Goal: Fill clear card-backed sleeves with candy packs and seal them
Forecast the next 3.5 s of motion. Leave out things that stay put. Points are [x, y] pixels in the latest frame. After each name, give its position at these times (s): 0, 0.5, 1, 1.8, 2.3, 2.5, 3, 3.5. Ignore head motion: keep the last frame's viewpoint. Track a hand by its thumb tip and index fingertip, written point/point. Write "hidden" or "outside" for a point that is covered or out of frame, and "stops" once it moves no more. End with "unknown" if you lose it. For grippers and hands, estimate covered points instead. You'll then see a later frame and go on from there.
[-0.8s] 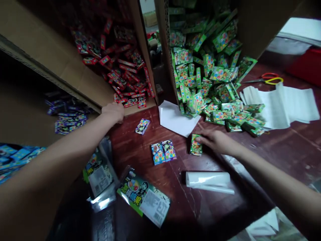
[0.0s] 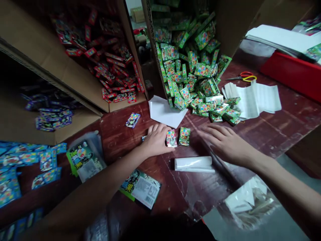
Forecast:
blue candy pack: [144, 139] [144, 139] [144, 139] [149, 156] [136, 192] [142, 189] [154, 180] [156, 211]
purple candy pack: hidden hidden hidden [161, 146] [160, 171] hidden hidden hidden
red candy pack: [172, 139] [168, 140] [175, 136] [169, 142] [167, 173] hidden hidden hidden
green candy pack: [185, 137] [187, 130] [188, 133] [186, 153] [183, 170] [182, 178] [196, 176] [196, 176]
clear card-backed sleeve: [141, 187] [141, 187] [141, 187] [141, 187] [141, 187] [137, 210] [134, 197] [140, 200]
folded glossy white paper strip: [194, 163] [194, 163] [193, 164] [221, 163] stops
left hand: [174, 149]/[173, 131] [176, 146]/[166, 129] [177, 139]/[177, 128] [162, 163]/[162, 136] [133, 226]/[147, 170] [125, 234]/[143, 192] [139, 219]/[128, 192] [144, 224]/[137, 189]
right hand: [209, 147]/[196, 134] [185, 137]/[188, 120] [203, 171]/[195, 147] [163, 154]/[173, 132] [166, 203]/[157, 168] [149, 195]/[143, 170] [161, 182]/[159, 159] [162, 217]/[148, 189]

